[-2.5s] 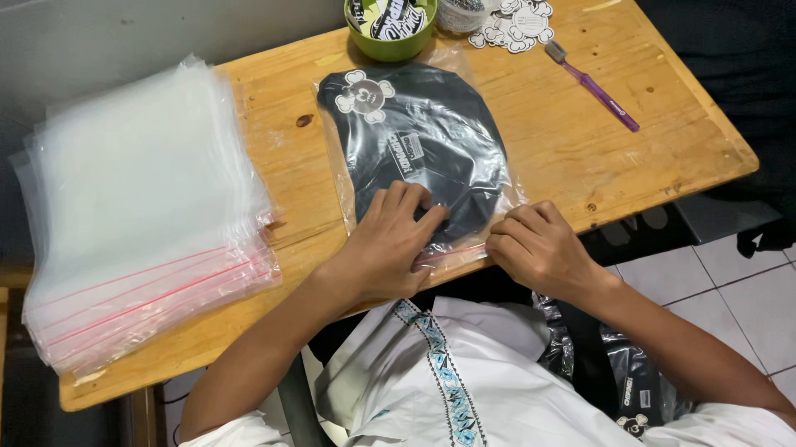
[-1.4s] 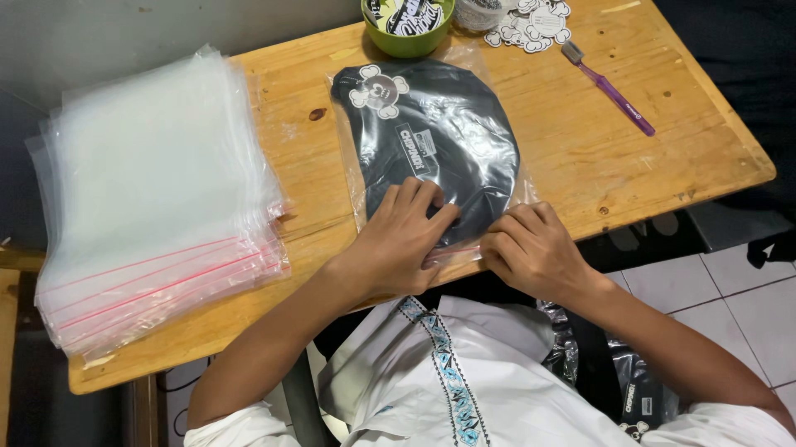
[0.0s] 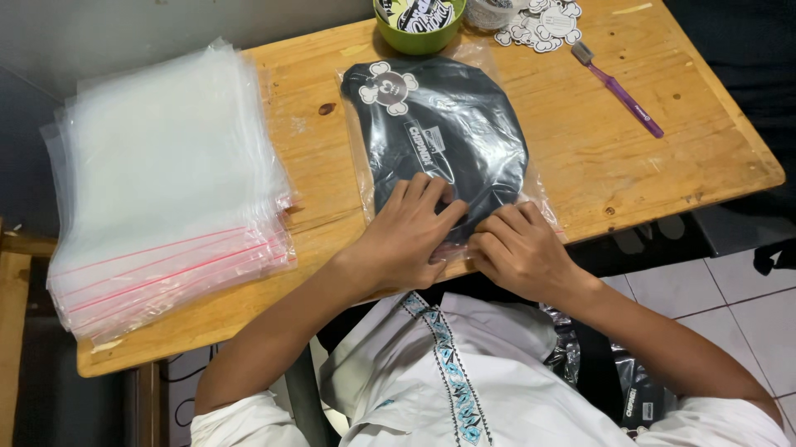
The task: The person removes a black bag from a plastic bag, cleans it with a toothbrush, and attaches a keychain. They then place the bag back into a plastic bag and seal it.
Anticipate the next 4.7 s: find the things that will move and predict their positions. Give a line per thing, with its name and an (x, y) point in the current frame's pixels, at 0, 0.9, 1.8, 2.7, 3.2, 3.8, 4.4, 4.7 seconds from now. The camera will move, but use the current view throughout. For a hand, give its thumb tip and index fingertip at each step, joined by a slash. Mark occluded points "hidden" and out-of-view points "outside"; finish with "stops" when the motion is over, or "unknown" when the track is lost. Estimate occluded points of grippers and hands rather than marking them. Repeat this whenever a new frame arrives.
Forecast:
left hand: (438, 264)/(452, 219) (419, 258)/(430, 205) (416, 257)/(404, 211) (402, 265)/(390, 217) (400, 277)/(395, 224) (399, 285)/(399, 225) stops
right hand: (466, 239)/(476, 243) (456, 242)/(466, 248) (444, 247)/(453, 251) (431, 247)/(443, 256) (422, 250)/(435, 259) (413, 254)/(431, 263) (411, 255)/(423, 263) (408, 260)/(420, 265)

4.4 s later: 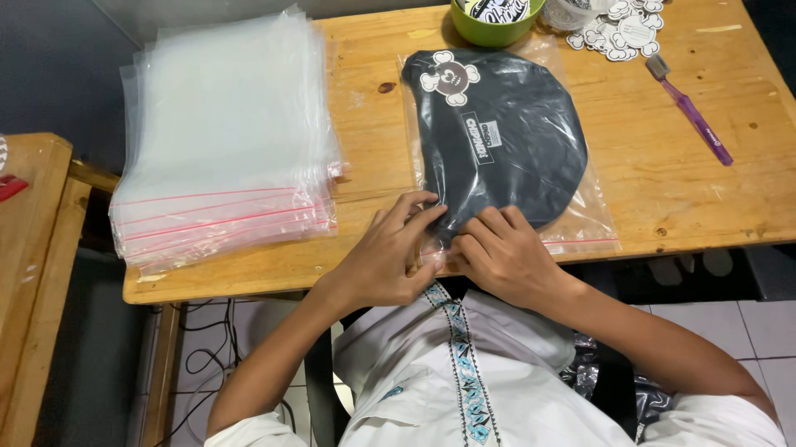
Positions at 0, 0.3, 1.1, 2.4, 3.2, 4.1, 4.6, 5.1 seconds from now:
black pouch in clear zip bag: (500, 147) (500, 147) (474, 170) (555, 164) (535, 169) (509, 179) (505, 182) (514, 184)
left hand: (438, 270)/(446, 211) (435, 269)/(445, 212) (417, 262)/(400, 215) (576, 207)/(589, 164) (500, 206)/(510, 180) (506, 171)/(521, 120) (516, 140)/(547, 107) (500, 146)/(534, 119)
right hand: (457, 240)/(467, 250) (453, 244)/(463, 251) (494, 141)/(506, 124) (630, 118)/(578, 108) (548, 163)/(558, 117) (488, 221)/(515, 142) (488, 232)/(507, 155) (489, 229)/(508, 159)

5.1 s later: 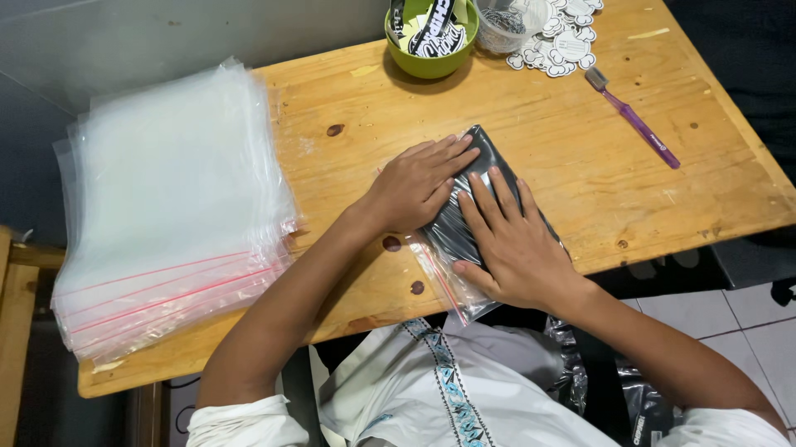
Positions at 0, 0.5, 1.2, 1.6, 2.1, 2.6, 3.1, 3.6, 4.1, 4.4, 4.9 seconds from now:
black pouch in clear zip bag: (470, 219) (476, 217) (492, 227) (498, 226) (501, 225) (501, 226) (503, 227) (500, 224) (496, 221) (483, 207) (548, 206)
left hand: (452, 180)/(481, 150) (450, 180)/(477, 149) (446, 255)/(445, 230) (445, 253)/(445, 230) (447, 253)/(446, 230) (447, 254)/(446, 231) (448, 254)/(447, 231) (444, 248)/(444, 226) (393, 205)/(402, 197) (420, 219)/(397, 194) (427, 193)/(399, 153)
right hand: (451, 269)/(460, 195) (504, 243)/(467, 218) (366, 156)/(382, 160) (377, 163)/(389, 168) (379, 168)/(392, 171) (387, 173)/(402, 175) (384, 186)/(394, 185) (387, 162)/(395, 159) (391, 152)/(408, 109) (456, 243)/(476, 214) (690, 184)/(677, 156)

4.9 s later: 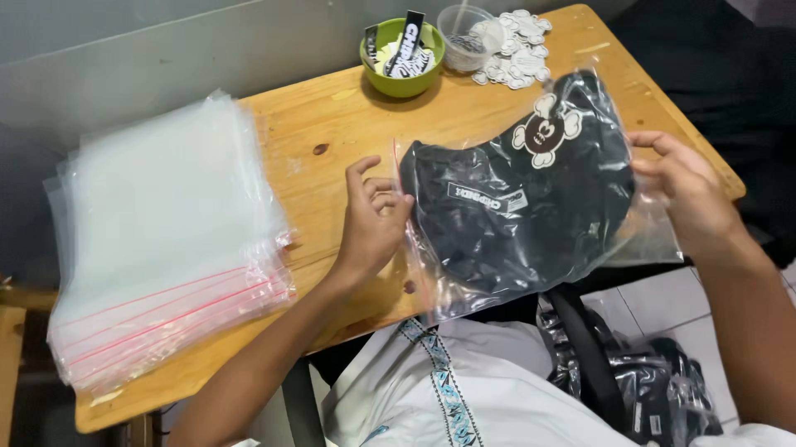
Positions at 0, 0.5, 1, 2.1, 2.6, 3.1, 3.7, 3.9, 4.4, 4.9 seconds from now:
black pouch in clear zip bag: (522, 205) (655, 304) (644, 400) (644, 400) (644, 400) (644, 400) (644, 400) (644, 400) hidden hidden
black zippered pouch with white label: hidden hidden hidden (735, 79) (713, 98) (672, 133) (428, 220) (431, 223) (421, 229) (428, 225)
purple toothbrush: (582, 116) (582, 116) (582, 116) (582, 116) (582, 116) (582, 116) (582, 116) (582, 116) (573, 109) (405, 137)
left hand: (409, 196)/(380, 162) (620, 194)/(621, 185) (758, 304)/(771, 278) (665, 104)/(675, 100) (606, 120)/(615, 109) (524, 254)/(512, 191) (350, 176)/(312, 150) (370, 195)/(316, 162) (367, 187)/(349, 199) (362, 179)/(350, 189)
right hand: (637, 165)/(624, 143) outside outside (690, 105)/(695, 86) unknown

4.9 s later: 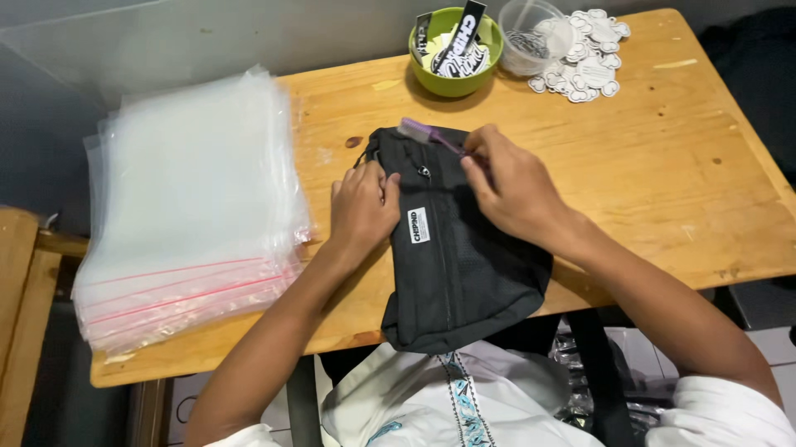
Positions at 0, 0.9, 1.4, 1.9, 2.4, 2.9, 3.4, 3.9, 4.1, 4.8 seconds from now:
purple toothbrush: (450, 145) (457, 276) (471, 343) (509, 149) (474, 144) (588, 260) (537, 214) (556, 211) (550, 193) (555, 298)
left hand: (397, 180)/(383, 188) (388, 184)/(378, 182) (388, 182)/(373, 179) (428, 215)/(427, 183) (430, 215)/(437, 188) (447, 226)/(441, 189) (480, 261)/(468, 197) stops
right hand: (469, 164)/(473, 146) (479, 278)/(479, 285) (504, 333)/(508, 337) (518, 170)/(515, 157) (492, 156)/(483, 149) (615, 273)/(608, 265) (516, 254)/(552, 215) (551, 229)/(551, 208) (546, 213)/(549, 192) (577, 299)/(581, 311)

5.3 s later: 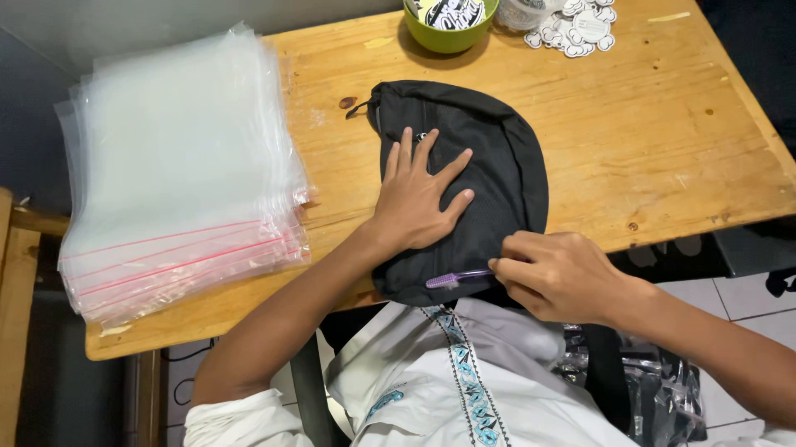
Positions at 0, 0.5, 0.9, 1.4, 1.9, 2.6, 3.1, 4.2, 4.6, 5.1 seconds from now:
purple toothbrush: (483, 274) (607, 169) (561, 124) (459, 97) (569, 169) (435, 114) (460, 259) (523, 122) (559, 214) (478, 232)
left hand: (472, 194)/(469, 154) (470, 197)/(471, 152) (468, 200)/(470, 152) (469, 203)/(471, 156) (470, 196)/(468, 152) (392, 152)/(377, 150) (385, 149)/(378, 154) (416, 191)/(444, 158) stops
right hand: (499, 267)/(513, 279) (623, 179)/(629, 191) (574, 133)/(575, 128) (474, 102)/(464, 94) (590, 183)/(586, 170) (449, 128)/(449, 120) (477, 260)/(484, 256) (535, 134)/(537, 131) (579, 233)/(577, 229) (502, 260)/(503, 260)

